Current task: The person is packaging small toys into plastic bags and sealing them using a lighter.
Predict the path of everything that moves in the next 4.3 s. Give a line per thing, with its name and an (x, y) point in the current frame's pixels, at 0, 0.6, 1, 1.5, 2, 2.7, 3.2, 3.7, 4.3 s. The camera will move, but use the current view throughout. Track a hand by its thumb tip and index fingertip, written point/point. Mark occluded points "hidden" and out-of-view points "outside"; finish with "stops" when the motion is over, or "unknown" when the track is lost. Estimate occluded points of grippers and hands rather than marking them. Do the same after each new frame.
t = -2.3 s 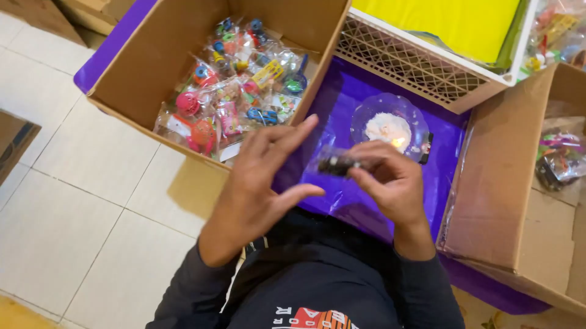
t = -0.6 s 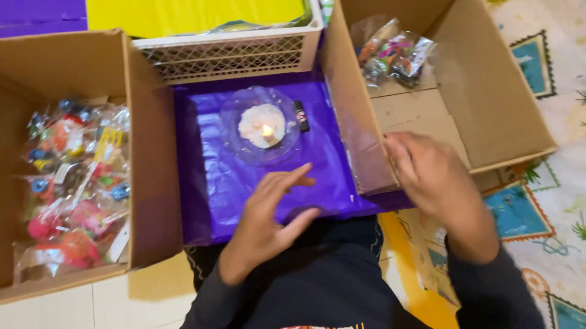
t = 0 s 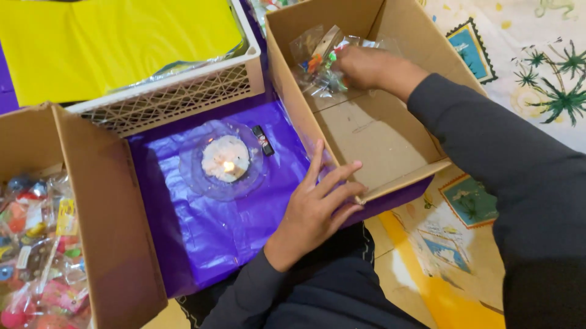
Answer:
bagged pink and black toy car: hidden hidden (376, 89) (376, 89) (376, 89) (368, 81) (276, 200) (235, 226) (237, 213)
bagged green and red toy with header card: (331, 53) (331, 57) (346, 79) (339, 51) (333, 68) stops
left hand: (362, 200)/(361, 190) (360, 197)/(362, 190) (361, 198)/(364, 188) (362, 196)/(364, 189) (361, 195)/(362, 188) (362, 201)/(365, 190) (288, 200)/(278, 172) (224, 217)/(216, 204) (225, 225)/(217, 202)
right hand: (352, 76)/(345, 75) (339, 97)/(321, 86) (355, 93)/(348, 41) (348, 44)/(355, 24) (384, 61)/(377, 58) (380, 72)/(359, 57) (293, 179)/(265, 138) (278, 231)/(266, 202) (264, 202)/(261, 200)

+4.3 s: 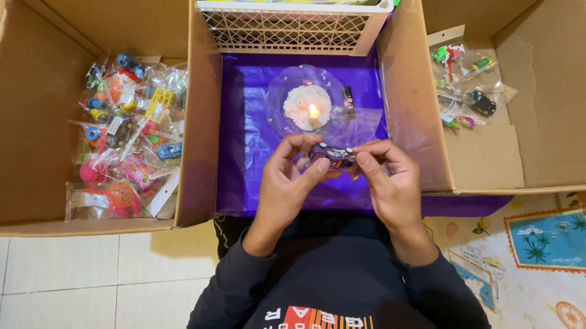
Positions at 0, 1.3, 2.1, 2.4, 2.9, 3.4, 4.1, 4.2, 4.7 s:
bagged pink and black toy car: (333, 155) (329, 199) stops
left hand: (326, 160)/(318, 138) (313, 181)/(312, 161) (316, 170)/(315, 166) (311, 170)/(315, 164) (319, 165)/(319, 166) (314, 171)/(318, 170) (311, 167)/(310, 165) stops
right hand: (362, 154)/(357, 153) (350, 179)/(343, 173) (339, 167)/(336, 162) (340, 166)/(335, 162) (335, 168)/(328, 165) (344, 173)/(335, 167) (340, 170)/(339, 164) (340, 171)/(340, 164) (343, 167)/(338, 167)

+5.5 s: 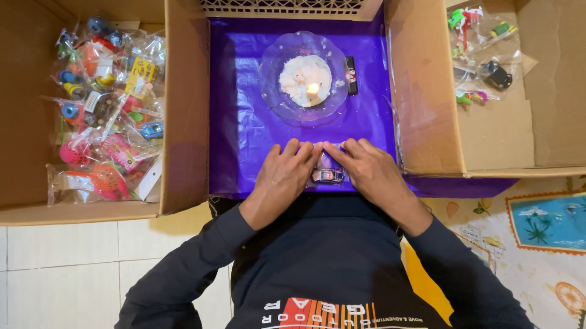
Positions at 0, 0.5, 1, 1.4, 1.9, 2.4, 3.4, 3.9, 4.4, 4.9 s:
bagged pink and black toy car: (327, 175) (326, 173) (327, 173) (327, 173) (326, 172) (327, 172) (327, 172) (327, 173) (324, 162) (318, 146)
left hand: (309, 165)/(317, 150) (298, 165)/(310, 148) (315, 147)/(307, 150) (315, 146)/(311, 143) (312, 144)/(307, 149) (311, 154)/(311, 155) (318, 162)/(313, 152) (318, 153)/(318, 141) (312, 148)/(313, 147) (302, 132)/(305, 129)
right hand: (346, 159)/(328, 148) (349, 158)/(334, 148) (338, 146)/(338, 143) (339, 146)/(338, 142) (343, 151)/(340, 149) (347, 159)/(337, 154) (340, 149)/(344, 153) (339, 153)/(340, 148) (335, 147)/(336, 141) (337, 129)/(337, 126)

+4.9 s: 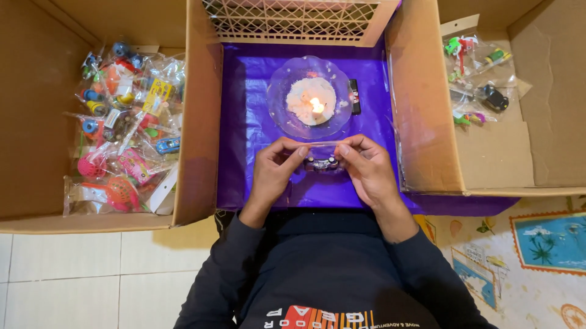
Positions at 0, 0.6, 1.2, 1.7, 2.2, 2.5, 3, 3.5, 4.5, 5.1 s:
bagged pink and black toy car: (322, 163) (313, 152) (307, 145) (307, 136) (300, 135) (295, 136) (289, 132) (295, 132) (320, 131) (334, 130)
left hand: (308, 149)/(311, 146) (298, 141)/(297, 127) (293, 122)/(292, 123) (287, 119)/(287, 118) (285, 116)/(282, 116) (272, 118)/(271, 121) (270, 117)/(270, 123) (273, 116)/(273, 120) (299, 106)/(296, 112) (315, 106)/(312, 112)
right hand: (341, 147)/(340, 144) (335, 137)/(335, 135) (329, 120)/(327, 120) (328, 114)/(326, 113) (325, 112)/(325, 117) (317, 110)/(318, 117) (309, 101)/(320, 118) (317, 104)/(319, 113) (341, 103)/(342, 113) (358, 105)/(354, 113)

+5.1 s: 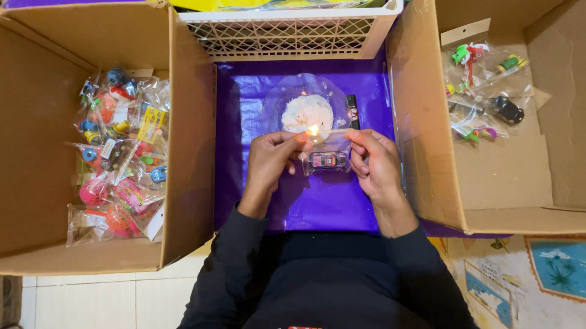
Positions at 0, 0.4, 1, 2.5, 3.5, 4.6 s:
bagged pink and black toy car: (328, 159) (340, 160) (332, 160) (286, 162) (325, 161) (316, 158)
left hand: (306, 136)/(305, 140) (322, 138)/(322, 142) (311, 137)/(309, 142) (266, 139)/(267, 145) (307, 134)/(306, 140) (301, 131)/(299, 138)
right hand: (352, 132)/(349, 139) (370, 132)/(368, 146) (358, 133)/(356, 142) (310, 135)/(313, 143) (352, 136)/(350, 143) (345, 134)/(339, 139)

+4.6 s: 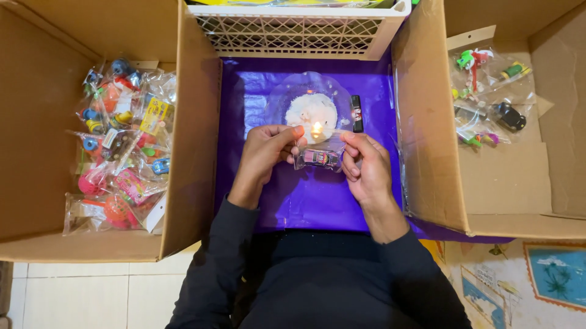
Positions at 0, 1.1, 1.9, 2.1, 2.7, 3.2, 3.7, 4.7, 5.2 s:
bagged pink and black toy car: (319, 157) (323, 206) (324, 210) (325, 211) (324, 214) (325, 215) (323, 215) (325, 211) (332, 193)
left hand: (305, 130)/(303, 137) (301, 184)/(299, 180) (308, 190)/(318, 189) (305, 193)/(316, 191) (315, 195)/(315, 186) (315, 195)/(317, 189) (313, 192)/(315, 190) (310, 194)/(315, 191) (315, 197)/(314, 172)
right hand: (349, 134)/(343, 139) (344, 177)/(343, 178) (339, 193)/(324, 188) (348, 194)/(328, 190) (333, 192)/(332, 188) (333, 192)/(330, 189) (330, 195)/(323, 183) (334, 192)/(333, 186) (343, 184)/(344, 159)

